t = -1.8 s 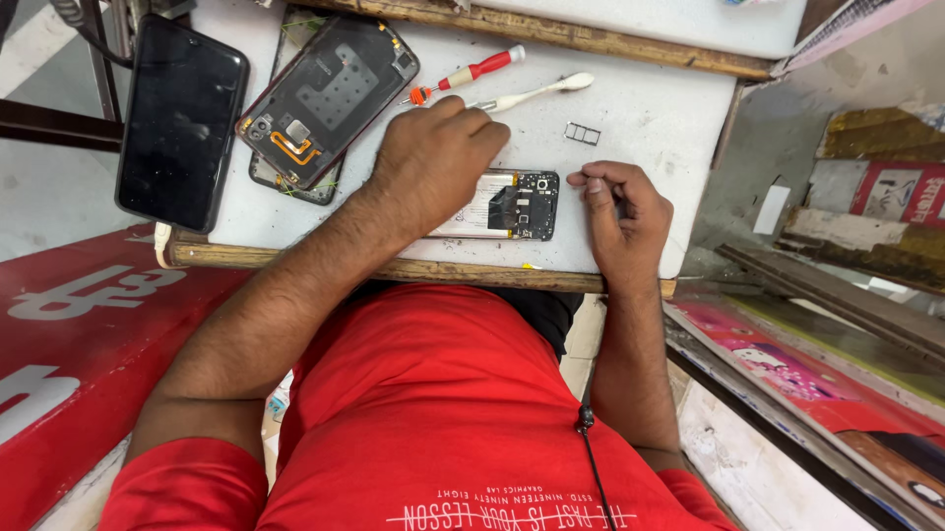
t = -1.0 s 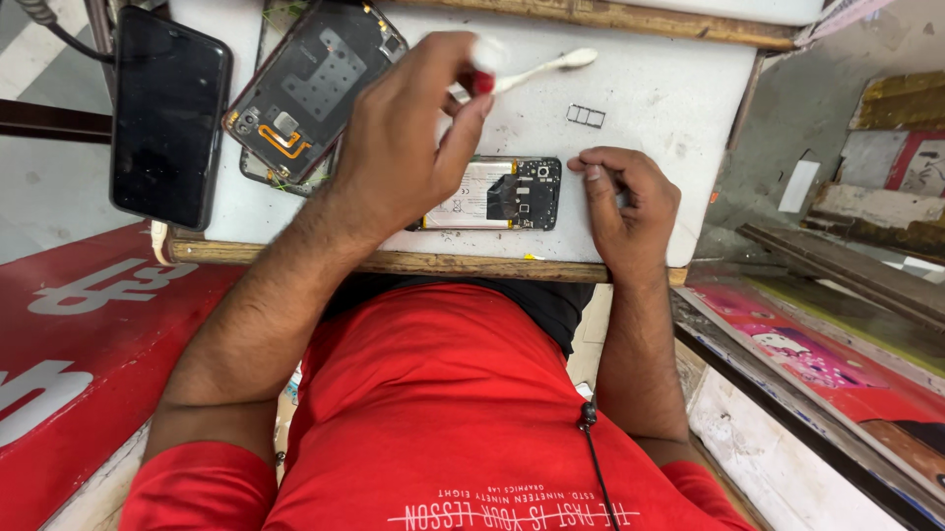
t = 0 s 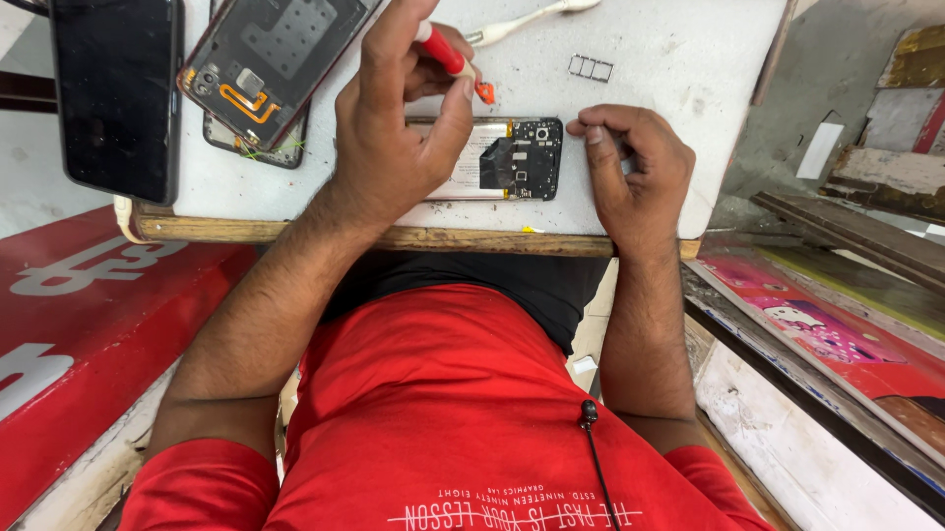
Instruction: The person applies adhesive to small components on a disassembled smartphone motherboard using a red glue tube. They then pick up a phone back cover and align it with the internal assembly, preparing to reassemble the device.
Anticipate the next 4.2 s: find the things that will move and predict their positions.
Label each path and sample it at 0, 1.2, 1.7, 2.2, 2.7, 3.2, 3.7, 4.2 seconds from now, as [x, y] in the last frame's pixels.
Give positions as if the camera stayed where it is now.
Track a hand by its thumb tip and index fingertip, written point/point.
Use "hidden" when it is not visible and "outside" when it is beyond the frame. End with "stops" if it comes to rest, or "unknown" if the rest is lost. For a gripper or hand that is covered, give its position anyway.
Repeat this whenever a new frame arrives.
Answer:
red and white pen-like tool with orange tip: [447, 56] [458, 119] [464, 105] [485, 118] [474, 124] [498, 141] [485, 153] [505, 161]
left hand: [462, 83]/[429, 1] [478, 138]/[434, 68] [483, 132]/[427, 54] [503, 143]/[460, 70] [499, 142]/[451, 78] [518, 153]/[486, 100] [506, 162]/[480, 133] [510, 163]/[503, 146]
right hand: [593, 122]/[589, 115] [586, 123]/[582, 119] [534, 171]/[542, 137] [532, 162]/[543, 152] [538, 157]/[549, 149] [533, 161]/[549, 150] [564, 149]/[572, 107] [593, 124]/[590, 123]

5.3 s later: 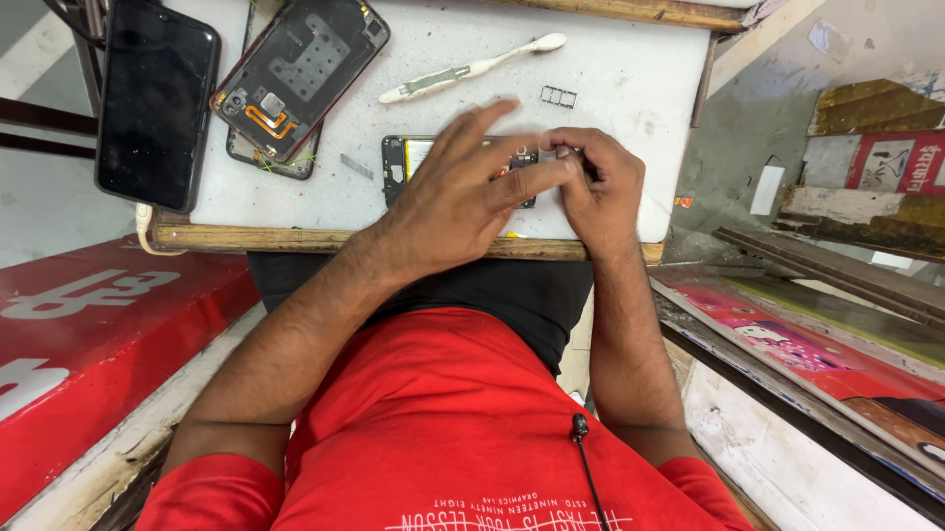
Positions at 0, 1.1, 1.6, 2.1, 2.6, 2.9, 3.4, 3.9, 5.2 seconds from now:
red and white pen-like tool with orange tip: hidden hidden [461, 95] [458, 90] [494, 100] [507, 110] [499, 105] [476, 112] [515, 144]
left hand: [511, 189]/[561, 168] [529, 194]/[572, 180] [481, 112]/[455, 34] [479, 113]/[445, 29] [518, 126]/[478, 29] [529, 138]/[496, 47] [521, 129]/[478, 45] [500, 132]/[466, 56] [539, 163]/[523, 95]
right hand: [565, 150]/[555, 132] [571, 149]/[559, 133] [584, 145]/[576, 126] [579, 145]/[574, 132] [542, 170]/[554, 140] [545, 164]/[552, 148] [544, 158]/[554, 145] [588, 139]/[587, 144] [537, 166]/[552, 162]

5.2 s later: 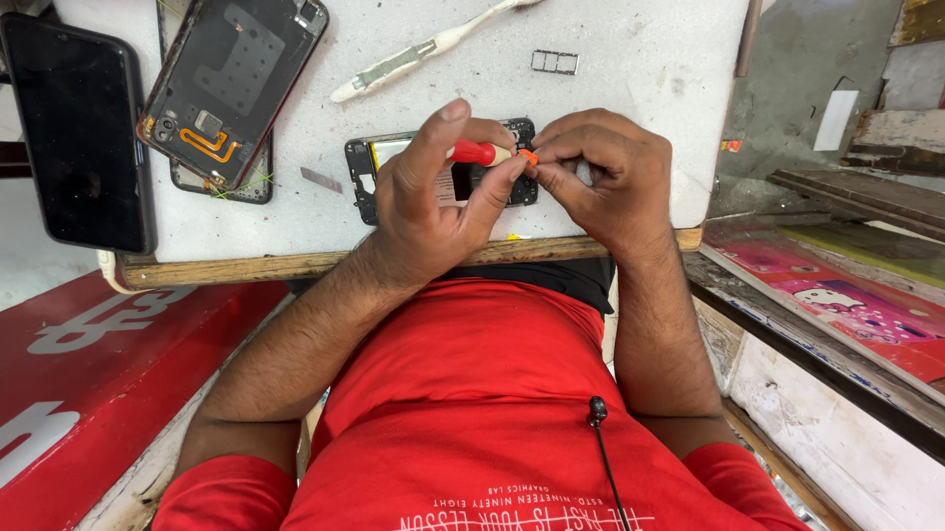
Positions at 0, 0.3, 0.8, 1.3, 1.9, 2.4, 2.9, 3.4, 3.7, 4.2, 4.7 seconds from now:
red and white pen-like tool with orange tip: [480, 153] [519, 162] [503, 164] [516, 159] [523, 161] [530, 161] [537, 160] [545, 160] [554, 156] [543, 151] [533, 146]
left hand: [520, 166]/[472, 101] [530, 177]/[511, 146] [528, 170]/[500, 134] [531, 167]/[513, 131] [534, 165]/[570, 157] [556, 180]/[616, 163] [541, 188]/[614, 161] [554, 176]/[610, 161] [547, 168]/[604, 157] [552, 172]/[620, 150] [551, 169]/[604, 154]
right hand: [526, 159]/[543, 153] [531, 156]/[544, 150] [560, 168]/[572, 116] [631, 115]/[639, 113] [639, 112]/[647, 109] [654, 103]/[636, 100] [638, 102]/[641, 103] [654, 96]/[641, 89] [602, 102]/[605, 76] [615, 122]/[636, 76] [566, 171]/[579, 128]

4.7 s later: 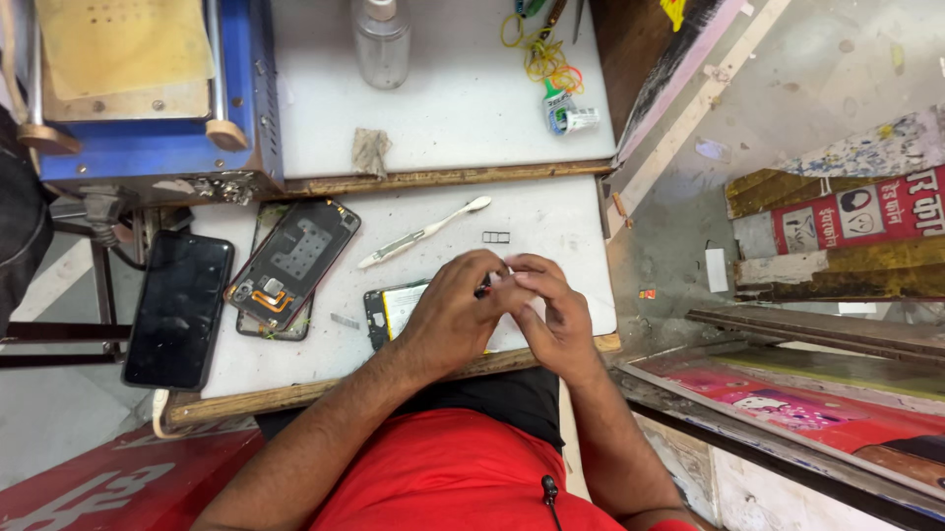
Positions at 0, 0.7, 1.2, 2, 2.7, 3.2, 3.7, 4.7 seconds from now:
red and white pen-like tool with orange tip: [486, 288] [484, 295] [575, 74] [565, 82] stops
white toothbrush: [427, 232] [427, 232] [427, 232] [450, 204] [393, 118] stops
small SIM card tray: [496, 237] [496, 237] [496, 237] [526, 228] stops
phone back cover with orange ribbon cable: [294, 261] [294, 261] [294, 261] [294, 261] [288, 262] [331, 294] [436, 310] [486, 350]
left hand: [501, 303]/[529, 287] [504, 314]/[531, 283] [391, 337]/[396, 304] [413, 239]/[420, 216] [302, 316]/[277, 257] [320, 358]/[298, 284] [380, 373]/[370, 311] [424, 351]/[442, 315]
right hand: [511, 304]/[512, 274] [515, 300]/[519, 273] [593, 116]/[583, 83] [532, 233]/[540, 225] [579, 236]/[566, 248] [558, 248]/[558, 252] [519, 308]/[522, 250] [485, 402]/[487, 301]

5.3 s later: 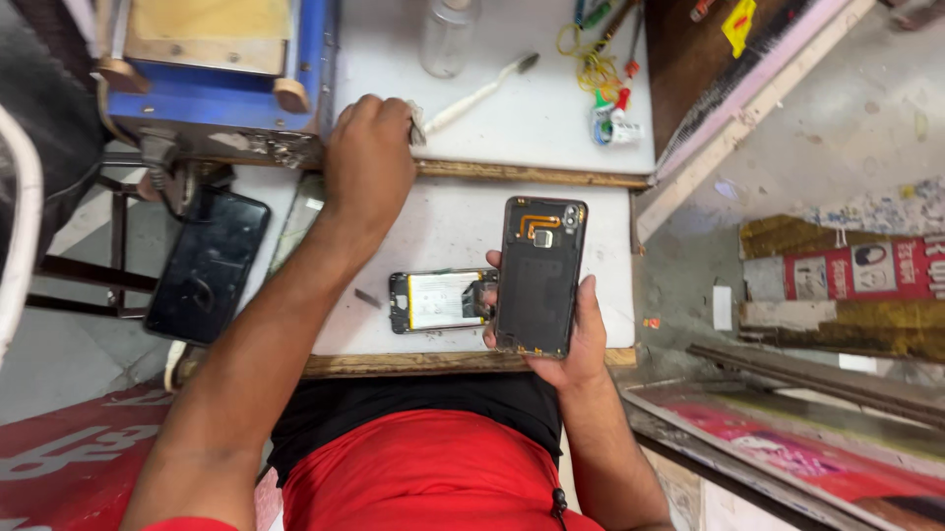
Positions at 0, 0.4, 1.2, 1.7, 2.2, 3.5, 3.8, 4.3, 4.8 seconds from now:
opened phone body with battery and motherboard: [450, 299] [450, 299] [450, 299] [450, 299] [448, 308] [486, 382] [353, 264] [405, 362] [389, 324]
phone back cover with orange ribbon cable: [539, 276] [552, 249] [553, 255] [622, 263] [609, 266] [553, 271] [569, 261] [559, 264] [530, 270]
small gray cleaning rag: [415, 127] [516, 286] [420, 84] hidden hidden hidden hidden hidden hidden
left hand: [409, 133]/[416, 121] [506, 298]/[511, 282] [439, 162]/[424, 125] [380, 318]/[370, 289] [446, 348]/[460, 300] [423, 372]/[457, 360] [359, 280]/[352, 259] [421, 361]/[428, 274] [369, 310]/[418, 264]
right hand: [600, 278]/[519, 243] [592, 269]/[542, 221] [599, 266]/[537, 226] [647, 279]/[626, 250] [644, 283]/[613, 256] [582, 280]/[574, 250] [592, 280]/[591, 251] [582, 278]/[590, 241] [561, 281]/[590, 235]

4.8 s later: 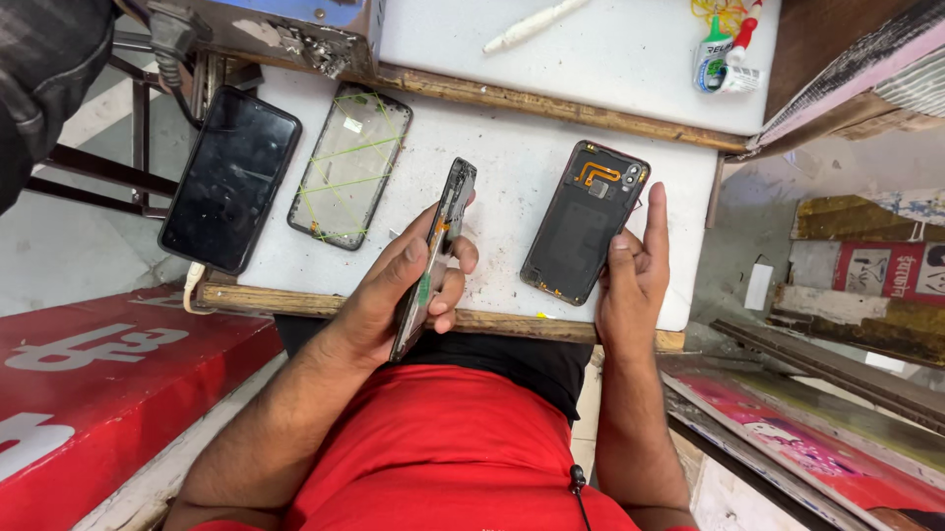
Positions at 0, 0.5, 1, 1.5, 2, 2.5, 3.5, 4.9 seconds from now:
opened phone body with battery and motherboard: [433, 260] [456, 216] [452, 188] [438, 203] stops
phone back cover with orange ribbon cable: [585, 223] [561, 227] [573, 243] [570, 238] [566, 240] [565, 243] [567, 246] [557, 244]
left hand: [417, 242]/[469, 198] [487, 243]/[424, 142] [473, 225]/[443, 151] [537, 254]/[544, 229] [541, 279]/[540, 240] [541, 281]/[540, 242] [548, 258]/[550, 214] [541, 228]/[540, 185]
right hand: [619, 240]/[661, 193] [589, 246]/[638, 197] [607, 248]/[635, 205] [581, 223]/[581, 200] [559, 211]/[561, 193] [565, 214]/[571, 202] [572, 214]/[574, 206] [559, 198]/[567, 189]

